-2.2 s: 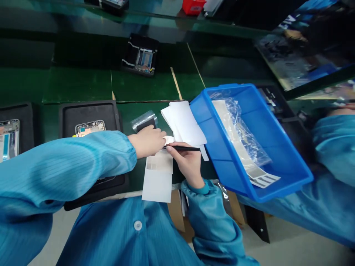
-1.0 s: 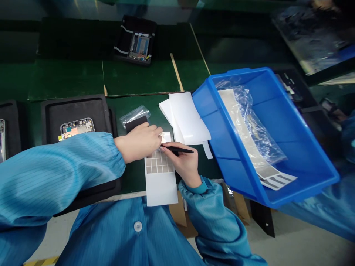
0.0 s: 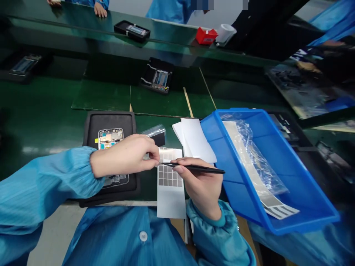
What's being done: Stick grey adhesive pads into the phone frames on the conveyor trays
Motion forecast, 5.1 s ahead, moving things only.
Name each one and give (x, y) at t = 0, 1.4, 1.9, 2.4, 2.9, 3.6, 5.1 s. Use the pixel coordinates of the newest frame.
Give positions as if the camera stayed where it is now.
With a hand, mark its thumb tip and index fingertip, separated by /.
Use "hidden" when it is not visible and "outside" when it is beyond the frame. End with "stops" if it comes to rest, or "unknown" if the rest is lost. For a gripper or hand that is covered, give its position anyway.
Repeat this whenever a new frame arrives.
black tweezers: (194, 168) (133, 140) (129, 139) (128, 140) (129, 140) (156, 153) (185, 138)
phone frame with blue strips: (113, 155) (111, 156) (113, 156) (113, 156) (114, 157) (115, 157) (104, 137)
small grey adhesive pad: (163, 163) (110, 147) (107, 146) (106, 145) (108, 145) (109, 146) hidden
left hand: (155, 161)/(156, 164) (96, 147)/(100, 142) (98, 152)/(101, 144) (98, 152)/(101, 144) (99, 154)/(108, 145) (94, 151)/(94, 143) (156, 140)/(153, 130)
right hand: (174, 165)/(178, 161) (119, 140)/(123, 141) (114, 139)/(117, 141) (114, 139)/(117, 141) (115, 140)/(118, 141) (141, 151)/(145, 150) (176, 134)/(176, 132)

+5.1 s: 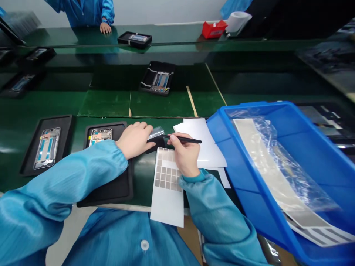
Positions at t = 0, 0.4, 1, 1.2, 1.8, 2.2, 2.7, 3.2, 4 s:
black tweezers: (183, 139) (192, 137) (187, 139) (187, 138) (190, 138) (187, 138) (121, 136) (114, 135) (114, 136)
phone frame with blue strips: (101, 142) (101, 142) (101, 142) (101, 142) (101, 142) (103, 152) (106, 157) stops
left hand: (153, 142)/(150, 132) (161, 135)/(160, 133) (162, 134)/(162, 135) (162, 135)/(162, 135) (161, 136)/(159, 129) (101, 172)/(100, 162) (108, 177)/(106, 172) (97, 155)/(98, 146) (97, 155)/(98, 146)
right hand: (172, 135)/(174, 133) (179, 133)/(181, 131) (174, 135)/(177, 134) (174, 136)/(176, 134) (178, 134)/(180, 133) (173, 135)/(177, 134) (107, 137)/(113, 139) (102, 137)/(108, 138) (102, 138)/(108, 139)

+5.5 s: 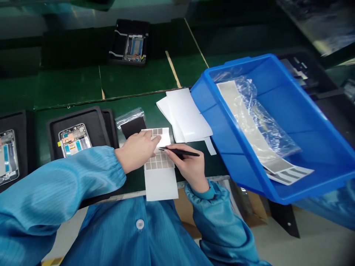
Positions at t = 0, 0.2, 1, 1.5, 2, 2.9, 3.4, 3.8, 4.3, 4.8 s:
black tweezers: (180, 151) (181, 152) (185, 151) (183, 153) (130, 151) (86, 134) (88, 135) (89, 135) (90, 135) (100, 135)
black foam tray: (80, 154) (80, 154) (80, 154) (80, 154) (80, 154) (87, 156) (86, 156) (87, 156) stops
phone frame with blue strips: (77, 148) (77, 148) (77, 148) (77, 148) (77, 148) (82, 154) stops
small grey adhesive pad: hidden hidden (164, 150) (147, 154) (103, 158) (68, 145) (70, 145) (72, 145) (74, 144) (77, 144)
left hand: (152, 152)/(159, 137) (153, 152)/(159, 137) (153, 152)/(159, 137) (141, 154)/(141, 157) (96, 155)/(98, 161) (66, 153)/(69, 146) (67, 153)/(68, 146) (67, 153)/(69, 146) (70, 155)/(74, 144) (70, 156)/(79, 145)
right hand: (167, 152)/(168, 148) (168, 151)/(168, 147) (170, 149)/(171, 148) (160, 154)/(163, 149) (114, 153)/(118, 150) (72, 138)/(80, 138) (74, 138)/(80, 139) (76, 139)/(82, 139) (76, 139)/(82, 139) (86, 137)/(92, 136)

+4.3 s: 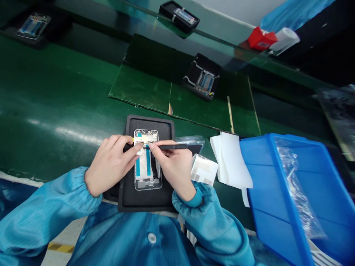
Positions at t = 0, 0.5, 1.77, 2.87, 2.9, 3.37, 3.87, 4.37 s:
black tweezers: (166, 147) (184, 154) (245, 176) (227, 190) (227, 190) (228, 190) (246, 198) (230, 196)
phone frame with blue strips: (148, 160) (148, 159) (141, 153) stops
small grey adhesive pad: hidden hidden hidden hidden hidden (206, 180) (211, 184) (187, 186)
right hand: (151, 144)/(152, 145) (166, 148)/(168, 148) (232, 169)/(228, 166) (212, 184)/(214, 181) (212, 184)/(214, 181) (212, 184)/(214, 180) (226, 188)/(229, 187) (206, 190)/(210, 187)

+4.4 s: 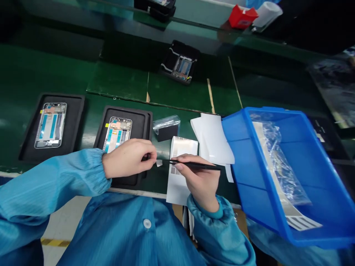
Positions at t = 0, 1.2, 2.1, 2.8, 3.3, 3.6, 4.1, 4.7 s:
black tweezers: (194, 165) (162, 152) (142, 132) stops
phone frame with blue strips: (117, 140) (117, 140) (121, 145) (124, 147) stops
small grey adhesive pad: (159, 163) (133, 153) (119, 136) stops
left hand: (153, 158)/(154, 162) (128, 149)/(129, 149) (102, 153)/(101, 134) (112, 154)/(109, 134) stops
right hand: (174, 163)/(178, 160) (145, 151)/(149, 149) (128, 131)/(130, 132) (126, 134)/(128, 135) stops

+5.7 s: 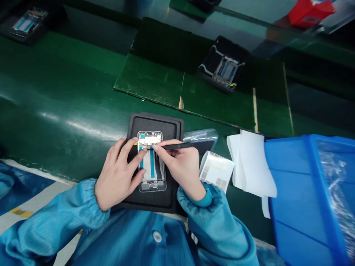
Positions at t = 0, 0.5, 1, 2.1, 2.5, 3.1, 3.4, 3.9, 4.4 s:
black tweezers: (172, 147) (190, 147) (254, 154) (265, 158) (261, 157) (252, 157) (254, 155) (265, 155) (188, 143)
black foam tray: (154, 163) (152, 161) (149, 163) (147, 167) (147, 167) (147, 167) (147, 167) (147, 167) (148, 163)
phone frame with blue strips: (151, 162) (151, 160) (151, 161) (158, 164) (158, 164) (158, 164) (158, 164) (158, 164) (150, 162)
left hand: (140, 167)/(146, 150) (143, 166)/(147, 149) (142, 166)/(144, 151) (206, 142)/(208, 135) (207, 140)/(208, 135) (210, 139)/(208, 139) (211, 140)/(207, 139) (178, 142)/(181, 131) (139, 141)/(145, 138)
right hand: (155, 145)/(156, 146) (169, 144)/(171, 146) (225, 146)/(227, 146) (254, 149)/(247, 147) (246, 148)/(243, 146) (236, 148)/(236, 146) (240, 147)/(238, 145) (247, 146)/(241, 145) (172, 140)/(173, 142)

